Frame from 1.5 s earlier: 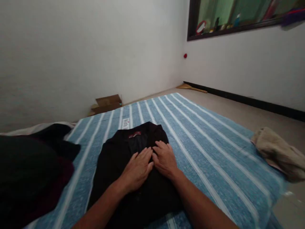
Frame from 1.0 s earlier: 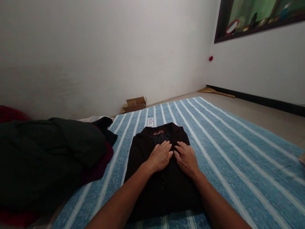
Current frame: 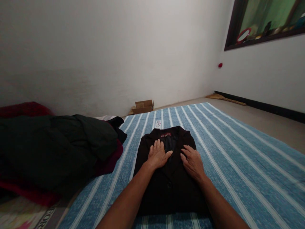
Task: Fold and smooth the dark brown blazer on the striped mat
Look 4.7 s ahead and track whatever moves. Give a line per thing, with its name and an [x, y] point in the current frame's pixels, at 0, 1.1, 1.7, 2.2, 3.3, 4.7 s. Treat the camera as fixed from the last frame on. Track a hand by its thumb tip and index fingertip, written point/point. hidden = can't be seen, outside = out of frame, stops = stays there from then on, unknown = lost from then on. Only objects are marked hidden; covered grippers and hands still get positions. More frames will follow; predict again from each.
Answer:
left hand: [172, 151]/[162, 142] [185, 169]/[176, 155] unknown

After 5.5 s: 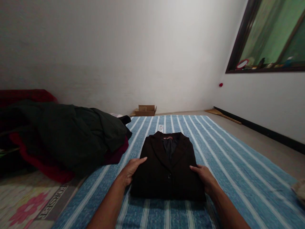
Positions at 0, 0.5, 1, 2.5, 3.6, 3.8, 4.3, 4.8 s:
left hand: [149, 158]/[149, 163] [149, 162]/[149, 162] [147, 162]/[149, 164] [141, 185]/[138, 191] [143, 184]/[139, 186] [144, 183]/[136, 188] [142, 182]/[142, 177] [144, 182]/[145, 173]
right hand: [189, 167]/[187, 166] [188, 168]/[188, 166] [189, 171]/[189, 171] [192, 171]/[192, 172] stops

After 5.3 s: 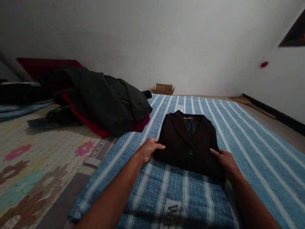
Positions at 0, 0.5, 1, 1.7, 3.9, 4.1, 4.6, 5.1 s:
right hand: [209, 150]/[208, 151] [209, 149]/[209, 151] [211, 142]/[214, 137] [164, 143]/[162, 144] [226, 152]/[227, 154] [227, 161]/[226, 161] [223, 161]/[222, 161] [217, 156]/[221, 161]

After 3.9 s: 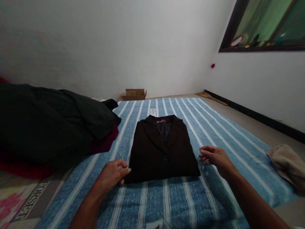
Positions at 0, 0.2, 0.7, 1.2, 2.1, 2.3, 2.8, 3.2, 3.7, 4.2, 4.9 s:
right hand: [198, 150]/[199, 151] [200, 158]/[200, 158] [197, 160]/[196, 159] [192, 156]/[196, 160] [188, 152]/[188, 155] [187, 151]/[187, 152] [185, 140]/[189, 142] [186, 138]/[190, 140] [187, 144]/[190, 149] unknown

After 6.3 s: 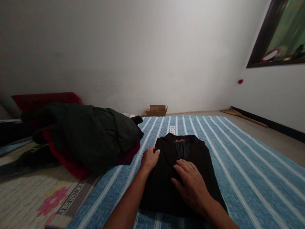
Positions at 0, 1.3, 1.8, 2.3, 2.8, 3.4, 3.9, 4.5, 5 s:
left hand: [159, 151]/[158, 150] [161, 137]/[160, 137] [159, 141]/[157, 139] [159, 144]/[155, 144] [159, 152]/[156, 155] [162, 167]/[160, 169] [161, 175]/[159, 174] [158, 173]/[157, 179] [156, 177]/[147, 186]
right hand: [176, 179]/[173, 169] [170, 183]/[169, 175] [171, 181]/[170, 175] [173, 180]/[171, 175] [174, 180]/[172, 178] stops

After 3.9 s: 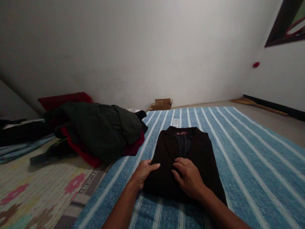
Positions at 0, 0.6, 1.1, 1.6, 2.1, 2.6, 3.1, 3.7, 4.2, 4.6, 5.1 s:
left hand: [162, 165]/[161, 164] [158, 163]/[158, 169] [157, 167]/[149, 174] [157, 168]/[148, 175] [156, 178]/[160, 169] [156, 177]/[160, 166] [157, 175]/[161, 171] [154, 181]/[159, 173] unknown

